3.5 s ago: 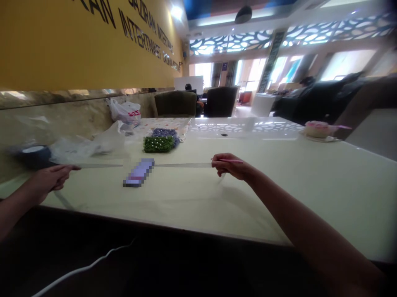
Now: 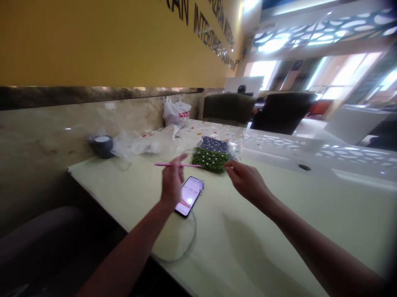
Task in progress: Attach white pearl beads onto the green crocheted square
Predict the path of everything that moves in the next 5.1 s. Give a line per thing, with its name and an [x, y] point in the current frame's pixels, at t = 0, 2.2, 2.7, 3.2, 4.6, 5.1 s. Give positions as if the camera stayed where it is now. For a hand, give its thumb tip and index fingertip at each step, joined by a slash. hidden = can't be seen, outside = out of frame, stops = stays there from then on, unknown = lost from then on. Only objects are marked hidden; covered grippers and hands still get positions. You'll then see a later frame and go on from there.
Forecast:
pink crochet hook: [177, 165] hidden [150, 167] [201, 175] [263, 213] [256, 205]
pale sheer ribbon: [194, 231] hidden [164, 214] [183, 235] [287, 224] [279, 207]
green lighter: hidden hidden [187, 150] [295, 206] [326, 233] [318, 234]
right hand: [228, 168]/[225, 170] [158, 150]/[161, 147] [190, 156]/[187, 159] [305, 219]/[290, 219] [305, 231]/[307, 239] [324, 216]/[315, 245]

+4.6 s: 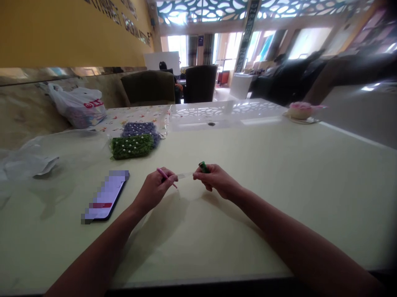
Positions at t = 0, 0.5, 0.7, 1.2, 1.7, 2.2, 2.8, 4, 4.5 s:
pink crochet hook: [167, 177] [160, 173] [162, 175] [164, 176] [166, 178] [166, 178] [167, 178] stops
pale sheer ribbon: [184, 176] [177, 165] [179, 167] [181, 165] [181, 168] [180, 169] stops
green lighter: [204, 168] [202, 171] [200, 175] [198, 177] [197, 179] [198, 178] stops
left hand: [177, 176]/[176, 183] [169, 170]/[170, 176] [171, 172]/[172, 177] [172, 172]/[174, 178] [174, 172]/[176, 178] [174, 173]/[176, 179] stops
right hand: [193, 174]/[198, 179] [202, 158]/[204, 180] [197, 165]/[203, 181] [194, 170]/[199, 183] [193, 172]/[198, 184] [194, 170]/[200, 183] [195, 165]/[202, 181] [196, 167]/[204, 180] [196, 169]/[204, 181]

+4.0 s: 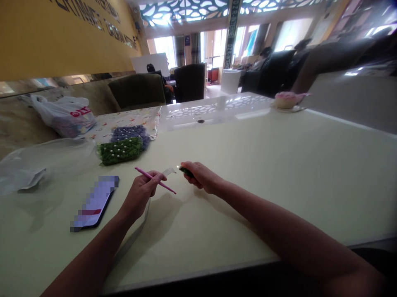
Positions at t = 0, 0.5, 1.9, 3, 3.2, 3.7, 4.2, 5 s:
pink crochet hook: [155, 180] [155, 180] [158, 182] [159, 182] [158, 182] [158, 182] [159, 183] [152, 191]
pale sheer ribbon: [168, 171] [167, 170] [168, 173] [169, 174] [169, 174] [168, 173] [170, 175] [164, 186]
green lighter: [186, 172] [186, 174] [186, 172] [185, 175] [185, 174] [184, 176] [184, 175] [194, 158]
left hand: [162, 174]/[164, 182] [161, 174]/[163, 181] [163, 176]/[164, 182] [164, 176]/[165, 184] [164, 176]/[165, 183] [163, 175]/[165, 183] [165, 177]/[167, 185] [155, 187]/[160, 197]
right hand: [182, 165]/[190, 176] [181, 167]/[190, 178] [180, 162]/[190, 178] [180, 167]/[190, 181] [179, 165]/[191, 180] [180, 171]/[190, 181] [179, 168]/[190, 181] [193, 143]/[197, 167]

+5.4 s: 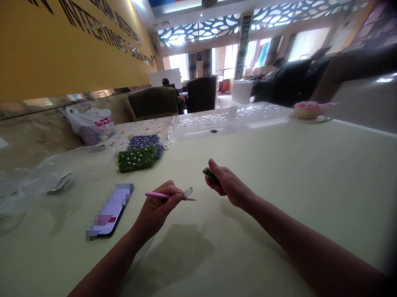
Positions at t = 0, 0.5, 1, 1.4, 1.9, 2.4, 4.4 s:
pink crochet hook: [171, 197] [168, 190] [171, 190] [173, 192] [175, 193] [175, 194] hidden
pale sheer ribbon: [187, 192] [183, 185] [184, 186] [185, 186] [186, 188] [185, 189] hidden
green lighter: [210, 175] [204, 180] [198, 188] [197, 189] [197, 190] [197, 190] [78, 178]
left hand: [180, 195]/[185, 201] [178, 187]/[182, 193] [180, 187]/[182, 194] [180, 188]/[182, 196] [181, 189]/[183, 198] [181, 189]/[182, 199] [172, 199]/[172, 203]
right hand: [208, 159]/[214, 185] [202, 166]/[200, 187] [195, 178]/[207, 194] [195, 181]/[206, 195] [194, 183]/[206, 196] [193, 180]/[205, 197] [70, 173]/[69, 171]

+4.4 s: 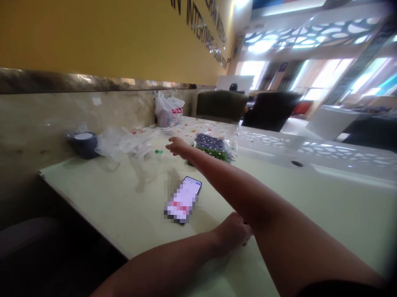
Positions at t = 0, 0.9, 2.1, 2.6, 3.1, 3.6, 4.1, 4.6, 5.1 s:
pink crochet hook: hidden [272, 222] [366, 231] outside outside outside outside [382, 292] outside
pale sheer ribbon: hidden [290, 224] [277, 221] [296, 235] [290, 235] [293, 240] [310, 259] [304, 238] [314, 254]
left hand: [265, 229]/[263, 234] [291, 226]/[284, 229] [280, 227]/[273, 226] [280, 230]/[294, 222] [275, 230]/[285, 222] [283, 238]/[283, 230] [307, 260]/[298, 260] [295, 236]/[288, 239] [315, 260]/[303, 257]
right hand: [165, 148]/[164, 145] [311, 248]/[297, 241] [367, 248]/[361, 248] outside/[370, 273] [396, 258]/[350, 254] [334, 262]/[329, 246] [332, 265]/[324, 268] [332, 260]/[318, 253] [325, 265]/[320, 264]

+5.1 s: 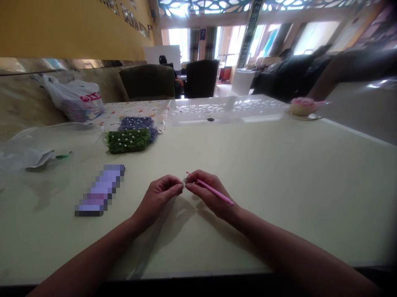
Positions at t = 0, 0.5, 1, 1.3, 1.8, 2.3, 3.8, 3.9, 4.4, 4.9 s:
pink crochet hook: [210, 188] [222, 175] [205, 184] [201, 188] [199, 189] [200, 187] [203, 182] [203, 181] [204, 179] [203, 184]
pale sheer ribbon: [184, 181] [180, 182] [177, 189] [177, 189] [177, 190] [177, 191] [184, 185] stops
left hand: [183, 185]/[182, 187] [179, 182]/[178, 186] [175, 188]/[173, 187] [174, 189]/[173, 189] [175, 189]/[173, 189] [173, 190]/[173, 189] [179, 185]/[179, 180] [179, 185]/[179, 179] [179, 185]/[179, 181] [184, 187]/[181, 193]
right hand: [187, 185]/[187, 186] [199, 168]/[201, 176] [191, 183]/[190, 186] [189, 188]/[184, 192] [187, 188]/[183, 193] [188, 186]/[184, 192] [188, 182]/[188, 187] [190, 178]/[188, 185] [193, 175]/[189, 185] [189, 183]/[192, 189]

